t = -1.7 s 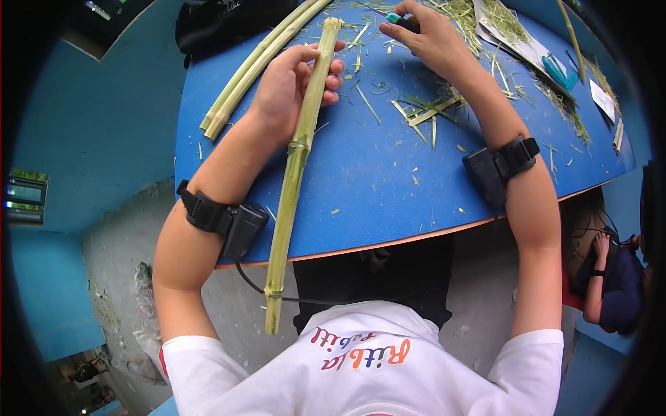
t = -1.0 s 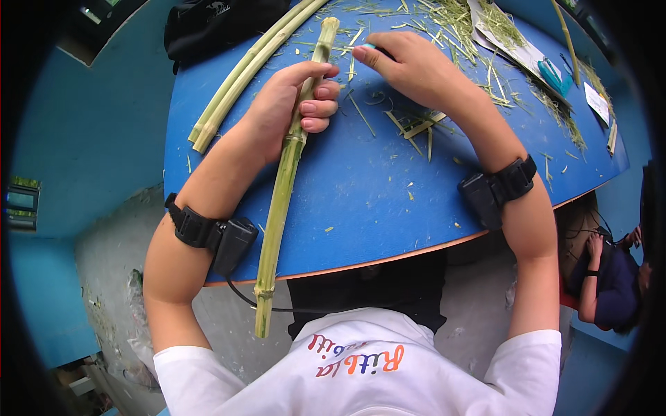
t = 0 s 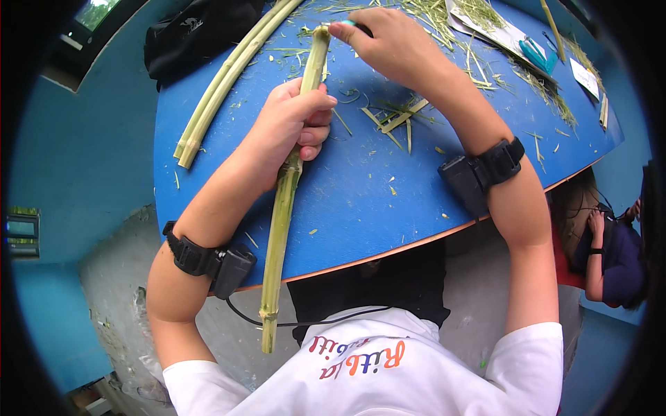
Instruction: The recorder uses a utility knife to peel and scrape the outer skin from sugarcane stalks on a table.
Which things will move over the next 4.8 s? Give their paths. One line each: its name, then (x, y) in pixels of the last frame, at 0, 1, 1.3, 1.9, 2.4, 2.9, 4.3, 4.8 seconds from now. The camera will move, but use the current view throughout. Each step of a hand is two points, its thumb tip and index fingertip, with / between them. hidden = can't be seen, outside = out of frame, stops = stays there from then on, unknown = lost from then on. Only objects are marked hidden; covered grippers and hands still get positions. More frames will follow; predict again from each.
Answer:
green sugarcane stalk: (288, 179) (269, 148) (254, 117) (284, 53) (334, 59) (344, 71) (305, 84) (313, 80)
teal and black utility knife: (350, 24) (378, 7) (389, 13) (409, 4) (393, 29) (374, 53) (357, 64) (364, 63)
left hand: (339, 97)/(328, 96) (268, 48)/(287, 60) (215, 34)/(241, 42) (198, 43)/(200, 55) (332, 110)/(310, 83) (319, 86)/(347, 85) (316, 93)/(314, 111) (320, 102)/(330, 118)
right hand: (334, 34)/(361, 41) (366, 10)/(388, 23) (377, 14)/(395, 28) (392, 4)/(410, 22) (384, 29)/(401, 50) (362, 54)/(374, 59) (348, 74)/(373, 69) (354, 70)/(378, 72)

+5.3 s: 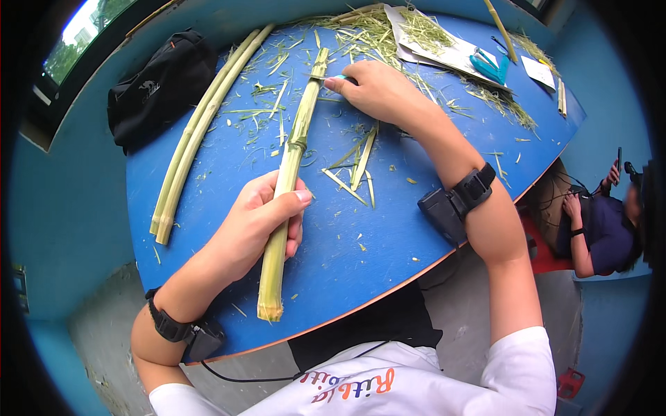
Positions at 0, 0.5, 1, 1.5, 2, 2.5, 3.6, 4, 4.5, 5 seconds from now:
green sugarcane stalk: (297, 144) (292, 141) (296, 144) (290, 131) (293, 141) (293, 129) (280, 134) (264, 133) (271, 136) (266, 122)
teal and black utility knife: (342, 78) (318, 110) (334, 91) (332, 106) (341, 82) (322, 98) (317, 121) (297, 107) (302, 99) (293, 95)
left hand: (311, 191)/(308, 198) (307, 181)/(306, 189) (307, 192)/(305, 198) (300, 169)/(305, 180) (306, 185)/(308, 191) (277, 154)/(308, 168) (290, 172)/(294, 168) (280, 166)/(282, 162) (274, 172)/(284, 173) (260, 153)/(279, 158)
right hand: (332, 82)/(356, 89) (310, 121)/(317, 114) (325, 98)/(348, 102) (323, 114)/(347, 120) (332, 90)/(355, 91) (322, 103)/(344, 104) (317, 134)/(333, 128) (310, 115)/(314, 109) (318, 104)/(321, 101) (274, 107)/(314, 107)

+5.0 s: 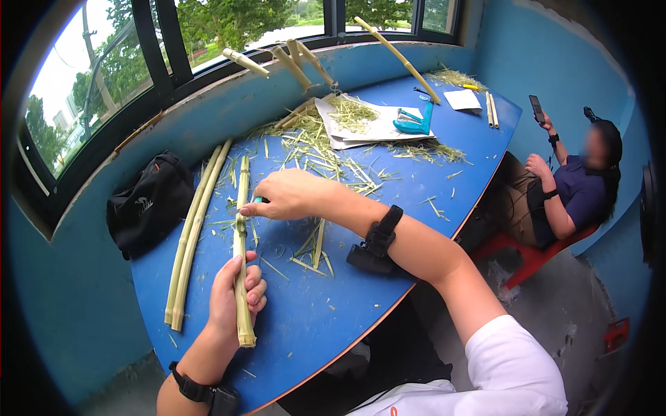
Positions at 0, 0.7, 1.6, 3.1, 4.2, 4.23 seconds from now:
green sugarcane stalk: (240, 229) (245, 239) (232, 237) (259, 248) (247, 264) (246, 264)
teal and black utility knife: (258, 201) (264, 197) (252, 208) (275, 177) (257, 204) (257, 204)
left hand: (240, 255)/(257, 257) (265, 276)/(264, 267) (248, 272)/(251, 263) (282, 290)/(281, 278) (240, 270)/(267, 282) (240, 268)/(266, 278)
right hand: (244, 214)/(278, 207) (260, 202)/(282, 200) (253, 212)/(271, 210) (276, 179)/(297, 181) (258, 207)/(279, 205) (257, 208)/(279, 206)

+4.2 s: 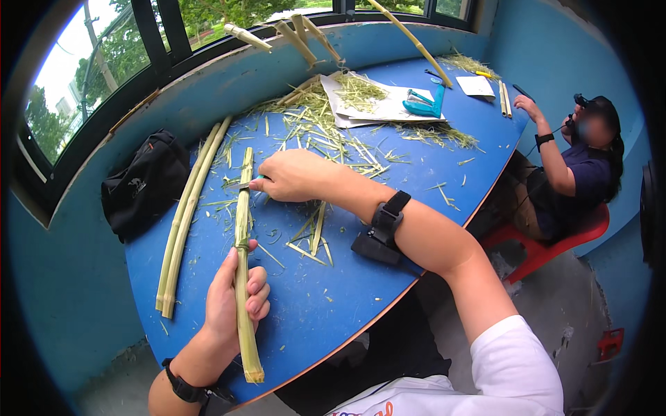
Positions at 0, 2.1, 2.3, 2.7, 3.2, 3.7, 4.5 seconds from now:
teal and black utility knife: (256, 183) (271, 166) (262, 179) (262, 178) (270, 163) stops
left hand: (235, 249)/(261, 260) (245, 243)/(266, 250) (238, 242)/(263, 247) stops
right hand: (256, 187)/(279, 185) (268, 168)/(292, 167) (261, 183)/(284, 181) (263, 181)/(284, 179) (268, 166)/(290, 166) stops

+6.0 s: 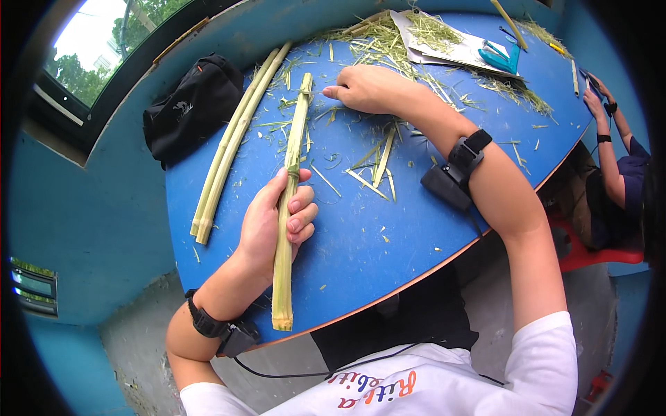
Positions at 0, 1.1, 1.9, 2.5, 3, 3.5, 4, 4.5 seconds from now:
teal and black utility knife: (329, 92) (316, 97) (329, 91) (322, 104) (331, 93) (325, 103) (336, 86) (340, 98)
left hand: (284, 172)/(309, 178) (274, 172)/(301, 178) (287, 171)/(314, 177) (289, 172)/(311, 177) (295, 172)/(318, 177) (300, 173)/(315, 177) (306, 172)/(318, 176) (315, 175)/(327, 179)
right hand: (328, 93)/(352, 97) (317, 101)/(341, 102) (328, 96)/(351, 97) (315, 108)/(343, 106) (327, 99)/(351, 96) (319, 110)/(347, 107) (332, 92)/(358, 93) (354, 104)/(359, 99)

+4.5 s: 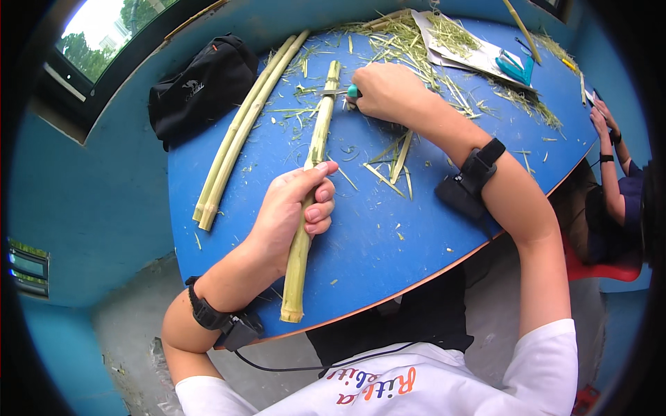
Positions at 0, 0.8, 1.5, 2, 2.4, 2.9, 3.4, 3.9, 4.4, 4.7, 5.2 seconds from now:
green sugarcane stalk: (313, 164) (324, 168) (334, 172) (307, 156) (312, 163) (319, 161) (302, 159) (313, 164) (323, 164) (315, 156) (302, 157)
teal and black utility knife: (353, 92) (361, 62) (366, 82) (327, 75) (339, 90) (359, 84) (323, 76) (340, 76) (366, 72) (351, 95) (336, 101)
left hand: (325, 166)/(336, 172) (344, 170)/(337, 185) (353, 174)/(358, 186) (323, 160)/(329, 170) (332, 157)/(327, 168) (339, 153)/(330, 173) (328, 160)/(314, 168) (341, 169)/(331, 170) (350, 165)/(340, 178) (316, 149)/(334, 164) (296, 151)/(325, 156)
right hand: (367, 99)/(372, 94) (374, 67)/(379, 66) (380, 79)/(384, 80) (341, 75)/(339, 75) (357, 91)/(354, 91) (368, 89)/(374, 84) (336, 79)/(334, 76) (350, 92)/(362, 90) (364, 88)/(376, 79) (340, 113)/(354, 93) (334, 117)/(349, 104)

